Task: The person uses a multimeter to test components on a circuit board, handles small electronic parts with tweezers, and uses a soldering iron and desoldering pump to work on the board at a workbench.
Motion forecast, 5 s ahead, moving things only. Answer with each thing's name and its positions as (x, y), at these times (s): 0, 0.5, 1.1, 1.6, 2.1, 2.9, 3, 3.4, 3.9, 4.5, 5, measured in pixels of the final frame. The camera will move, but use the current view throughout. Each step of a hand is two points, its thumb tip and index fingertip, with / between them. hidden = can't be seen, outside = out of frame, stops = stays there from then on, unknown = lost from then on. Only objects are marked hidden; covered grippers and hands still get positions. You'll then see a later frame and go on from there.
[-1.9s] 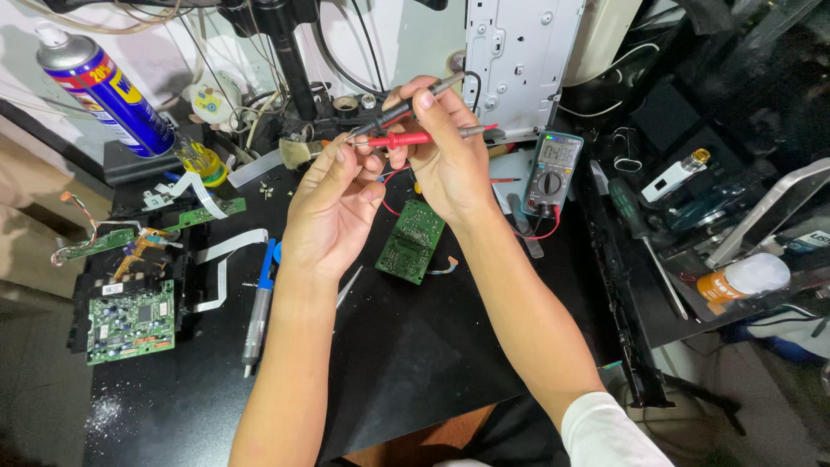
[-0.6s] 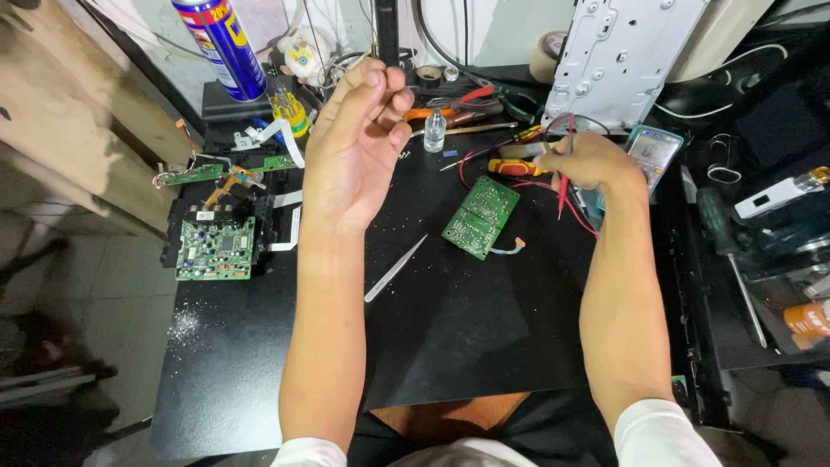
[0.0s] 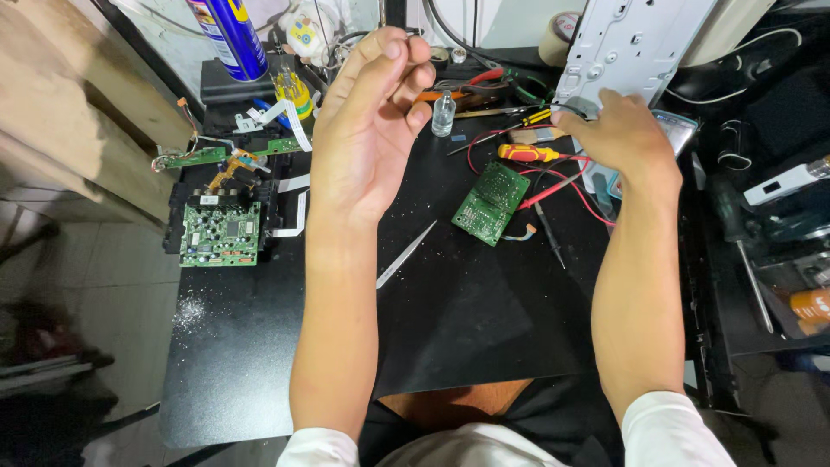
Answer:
green and brown circuit board: (492, 202) (491, 206) (484, 137) (536, 94) (547, 75) (589, 53) (600, 53) (595, 61) (576, 87) (594, 63) (562, 64)
left hand: (392, 55)/(398, 45) (385, 58)/(395, 46) (399, 60)/(407, 57) (460, 95)/(465, 95) (465, 85)/(469, 77) (499, 93)/(505, 75) (501, 94)/(506, 77) (509, 98)/(511, 92) (509, 103)/(511, 95) (496, 99)/(501, 91) (506, 100)/(511, 90)
right hand: (558, 119)/(601, 108) (494, 193)/(514, 157) (511, 105)/(510, 88) (583, 56)/(582, 38) (588, 43)/(599, 18) (614, 24)/outside (627, 23)/outside (627, 16)/(620, 3) (582, 22)/(592, 25) outside/(625, 17) (592, 19)/(589, 40)

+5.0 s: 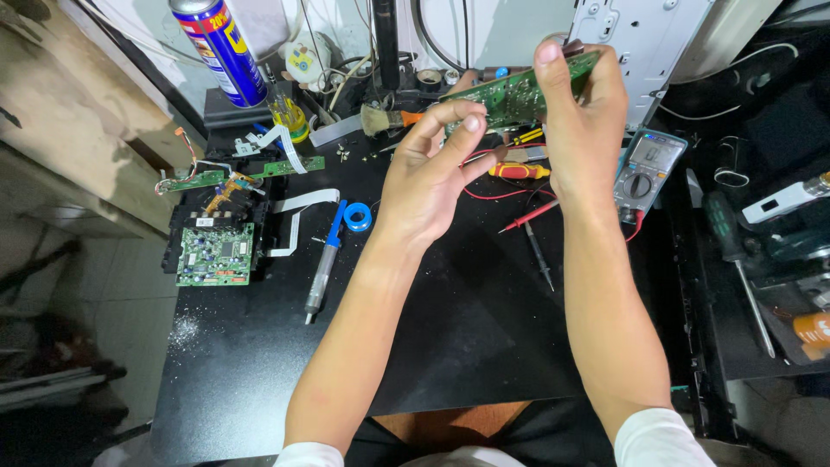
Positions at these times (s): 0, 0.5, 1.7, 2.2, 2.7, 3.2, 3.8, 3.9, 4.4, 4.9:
green and brown circuit board: (519, 96) (503, 124) (486, 144) (471, 154) (438, 160) (437, 162) (427, 178) stops
tiny electronic component: hidden hidden (510, 116) (498, 119) hidden hidden (494, 101) (496, 96) (503, 99) (510, 96)
left hand: (474, 128)/(479, 118) (457, 126)/(462, 113) (470, 142)/(449, 136) (464, 144)/(437, 130) (420, 121)/(449, 70) (424, 121)/(462, 75) (420, 136)/(471, 89) (422, 142)/(483, 97) stops
right hand: (551, 52)/(554, 69) (527, 93)/(518, 83) (508, 125)/(514, 107) (496, 128)/(479, 112) (486, 139)/(480, 113) (479, 134)/(487, 113) (499, 105)/(522, 72) (505, 99)/(535, 66) (509, 104)/(541, 62) (526, 95)/(543, 61)

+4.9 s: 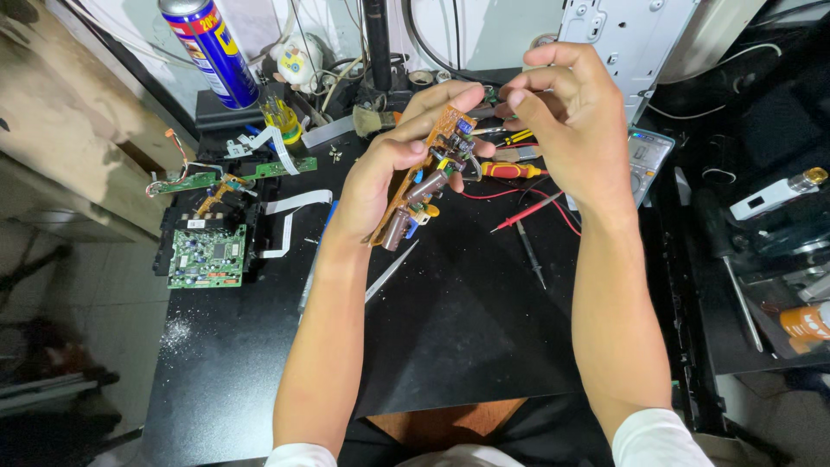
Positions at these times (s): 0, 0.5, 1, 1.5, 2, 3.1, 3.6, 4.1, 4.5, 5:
green and brown circuit board: (423, 179) (416, 170) (426, 176) (367, 143) (342, 145) (381, 174) (392, 177) (393, 179) (394, 178) (398, 172)
metal tweezers: (389, 272) (389, 272) (389, 272) (389, 272) (356, 287) (501, 83) (538, 82) (529, 94) (542, 89) (539, 102)
left hand: (417, 146)/(477, 95) (392, 131)/(463, 88) (404, 138)/(480, 103) (327, 102)/(400, 58) (296, 105)/(370, 54) (359, 138)/(437, 101) (372, 142)/(442, 102) (374, 143)/(442, 104) (378, 142)/(444, 104) (382, 120)/(435, 81)
right hand: (516, 94)/(532, 60) (518, 95)/(522, 74) (505, 110)/(506, 86) (469, 150)/(462, 139) (404, 272)/(383, 258) (529, 76)/(532, 64) (530, 70)/(531, 65) (519, 76)/(523, 72) (520, 74)/(522, 73) (517, 86)/(539, 74)

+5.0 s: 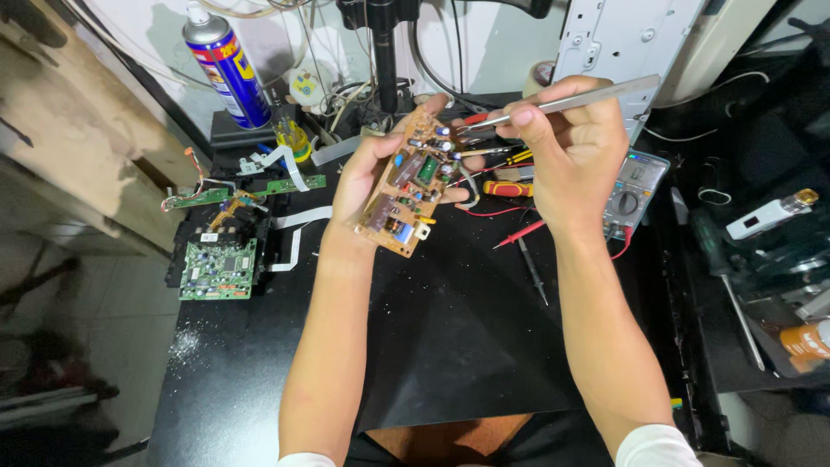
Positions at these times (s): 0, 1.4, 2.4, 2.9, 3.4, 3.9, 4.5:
metal tweezers: (560, 104) (482, 167) (439, 213) (439, 213) (438, 212) (441, 209) (445, 203)
left hand: (396, 134)/(446, 99) (384, 136)/(434, 91) (371, 143)/(424, 91) (372, 146)/(423, 95) (373, 146)/(423, 95) (376, 148)/(424, 96) (381, 148)/(426, 98)
right hand: (523, 104)/(544, 94) (452, 155)/(477, 147) (400, 188)/(421, 183) (400, 190)/(420, 188) (400, 192)/(415, 186) (402, 191)/(415, 183) (407, 185)/(419, 180)

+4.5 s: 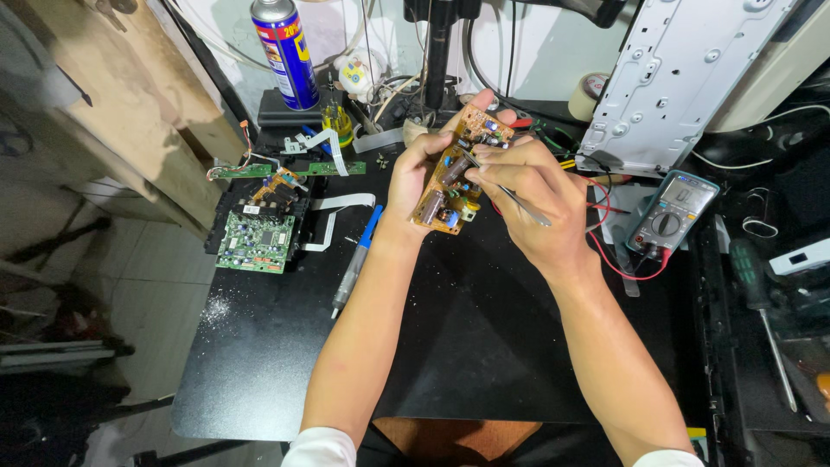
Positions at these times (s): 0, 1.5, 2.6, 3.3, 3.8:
green and brown circuit board: (459, 170) (487, 140) (478, 235) (453, 271) (453, 278)
metal tweezers: (511, 196) (561, 152) (565, 218) (507, 265) (500, 238)
left hand: (444, 138)/(492, 95) (464, 117)/(460, 79) (467, 209)/(473, 191) (445, 247)/(449, 231) (444, 245)/(444, 230)
right hand: (469, 176)/(484, 172) (518, 144)/(527, 118) (549, 199)/(529, 200) (511, 265)/(491, 249) (518, 265)/(492, 246)

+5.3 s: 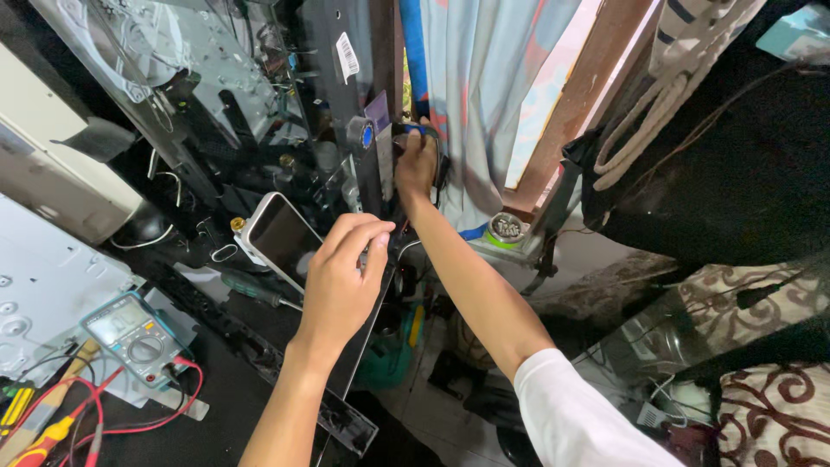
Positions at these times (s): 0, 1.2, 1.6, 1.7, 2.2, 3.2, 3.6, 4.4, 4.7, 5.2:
blue-handled soldering iron: (415, 130) (299, 159) (279, 189) (294, 204) (255, 236) (176, 295) (170, 299) stops
blue solder wire spool: outside outside outside outside (110, 344) (20, 447) (31, 446) (43, 442) stops
left hand: (383, 236)/(387, 224) (218, 186)/(231, 189) (165, 259)/(169, 251) (169, 279)/(173, 270) (161, 330)/(144, 310) (57, 424)/(48, 413) (68, 422)/(53, 413) (78, 419)/(62, 411) stops
right hand: (414, 130)/(420, 122) (304, 188)/(302, 170) (309, 202)/(308, 185) (321, 206)/(317, 195) (278, 224)/(280, 228) (180, 268)/(179, 270) (174, 270)/(173, 273) stops

